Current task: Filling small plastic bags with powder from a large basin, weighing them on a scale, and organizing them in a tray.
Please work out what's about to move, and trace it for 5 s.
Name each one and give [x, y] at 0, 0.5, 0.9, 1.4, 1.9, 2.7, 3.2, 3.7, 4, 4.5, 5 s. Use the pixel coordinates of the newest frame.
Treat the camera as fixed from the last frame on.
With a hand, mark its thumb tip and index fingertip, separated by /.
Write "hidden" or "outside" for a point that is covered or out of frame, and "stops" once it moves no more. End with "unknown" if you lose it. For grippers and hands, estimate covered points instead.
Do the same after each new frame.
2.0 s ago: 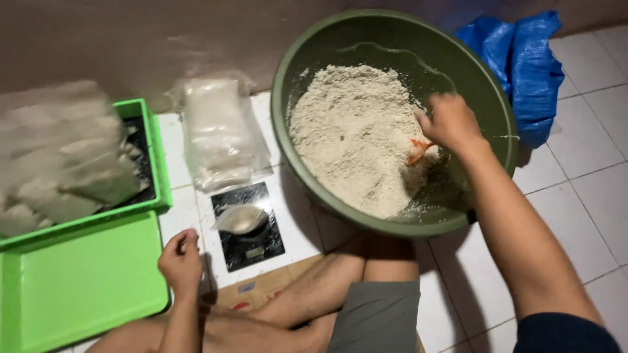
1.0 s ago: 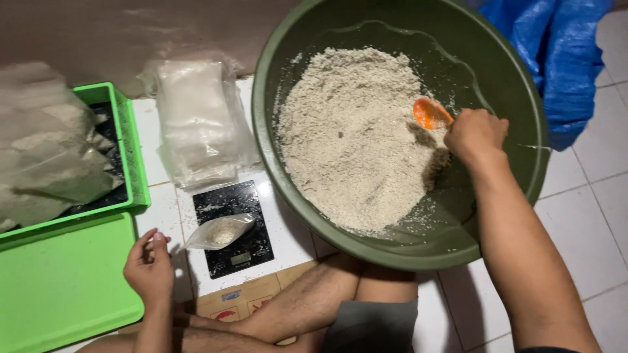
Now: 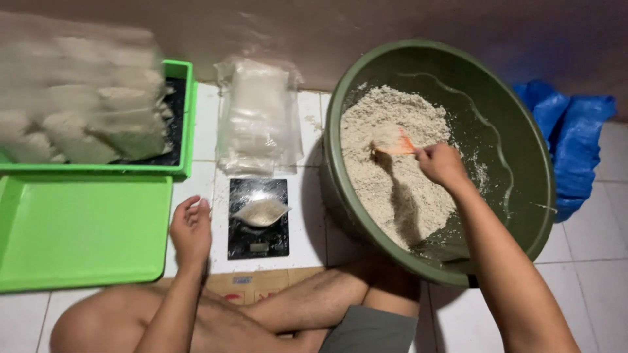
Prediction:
orange plastic scoop: [399, 146] [418, 147] [409, 158] [417, 162] [420, 163] [347, 179] [293, 193] [284, 195] [282, 199] [273, 201] [302, 180]
small clear bag of powder: [261, 212] [267, 199] stops
left hand: [204, 202]/[198, 198] [242, 226]/[237, 210] [250, 226]/[242, 206] [251, 227]/[243, 203] [252, 227]/[238, 200] [258, 234]/[251, 205] [262, 243]/[257, 205] [259, 230]/[260, 205] [263, 230]/[262, 206] [262, 231]/[260, 205] [250, 222]/[238, 196]
right hand: [419, 153]/[418, 162] [440, 163]/[441, 166] [433, 174]/[433, 177] [439, 182]/[440, 186] [443, 184]/[443, 190] [384, 205]/[383, 215] [323, 216]/[322, 212] [314, 218]/[317, 213] [312, 218]/[314, 214] [309, 217]/[306, 208] [341, 209]/[343, 208]

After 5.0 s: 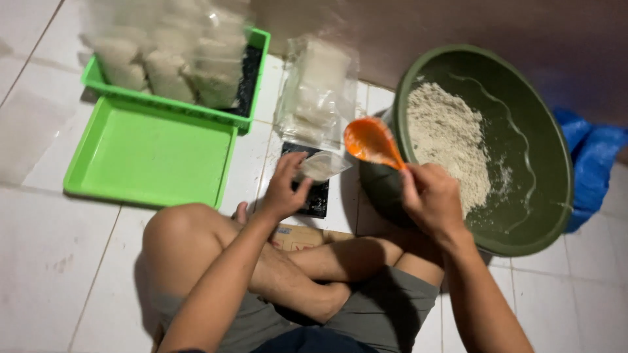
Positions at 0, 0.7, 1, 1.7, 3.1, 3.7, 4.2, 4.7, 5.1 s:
orange plastic scoop: [375, 144] [430, 134] [415, 145] [409, 139] [404, 134] [447, 134] [479, 141] [485, 159] [475, 164]
left hand: [310, 179]/[308, 155] [278, 163]/[269, 159] [283, 164]/[273, 159] [278, 162]/[269, 161] [275, 160]/[265, 160] [279, 171]/[270, 154] [268, 166]/[254, 155] stops
right hand: [405, 171]/[405, 172] [447, 146]/[447, 156] [424, 156]/[430, 164] [426, 151]/[425, 163] [420, 149]/[416, 155] [468, 156]/[465, 157] [503, 166]/[496, 171] [505, 190]/[500, 192] [497, 192]/[490, 194]

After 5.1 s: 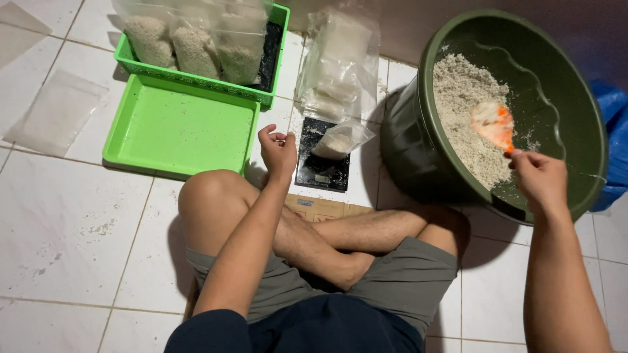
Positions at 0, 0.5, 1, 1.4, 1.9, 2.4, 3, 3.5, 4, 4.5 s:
orange plastic scoop: [496, 127] [490, 143] [499, 130] [418, 137] [381, 132] [379, 131] [377, 131] [377, 131] [396, 123] [512, 100]
left hand: [290, 135]/[275, 127] [292, 135]/[277, 127] [291, 136]/[276, 127] [332, 152]/[334, 134] [340, 164]/[342, 137] [341, 170]/[344, 136] [344, 172]/[345, 135] [344, 172]/[345, 135] [329, 159]/[331, 126] [283, 134]/[267, 124]
right hand: [519, 154]/[511, 157] [516, 165]/[511, 170] [520, 160]/[515, 162] [443, 166]/[440, 167] [401, 160]/[399, 156] [401, 155]/[400, 152] [399, 153]/[401, 146] [402, 153]/[403, 148] [422, 153]/[418, 148] [522, 136]/[515, 134]

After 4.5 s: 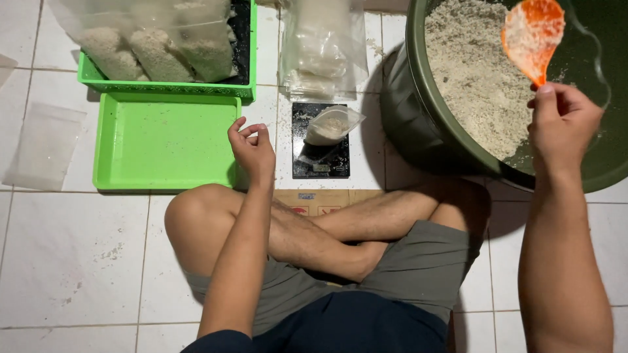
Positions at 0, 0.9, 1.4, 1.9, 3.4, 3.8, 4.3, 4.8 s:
orange plastic scoop: [533, 41] [512, 75] outside [504, 46] [433, 64] stops
small clear bag of powder: [331, 126] [331, 126] [331, 126] [331, 126] [315, 130] [319, 134] [319, 139] [320, 142]
left hand: [262, 128]/[243, 119] [264, 128]/[246, 121] [270, 132]/[253, 124] [272, 137]/[257, 126] [296, 127]/[298, 106] [296, 133]/[294, 109] [301, 135]/[296, 111] [308, 138]/[307, 113]
right hand: [545, 89]/[536, 88] [533, 107]/[536, 103] outside [530, 48]/[541, 51] [353, 126]/[351, 119] [346, 134]/[347, 123] [343, 136]/[343, 129] [335, 140]/[332, 135]

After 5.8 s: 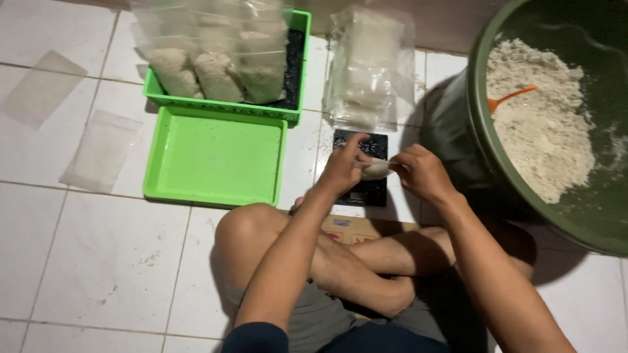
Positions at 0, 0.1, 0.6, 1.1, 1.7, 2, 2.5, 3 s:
small clear bag of powder: [374, 170] [374, 171] [369, 165] [359, 145] [260, 79] stops
left hand: [363, 164]/[368, 136] [361, 164]/[369, 138] [358, 162]/[357, 133] [346, 146]/[345, 123] [244, 80]/[233, 56] [274, 91]/[222, 84] [282, 104]/[238, 89] [378, 127]/[370, 111]
right hand: [395, 169]/[394, 165] [396, 168]/[394, 166] [401, 168]/[402, 166] [387, 190]/[394, 171] [378, 193]/[382, 172] [374, 195]/[378, 173] [370, 195]/[372, 174] [369, 200]/[370, 175]

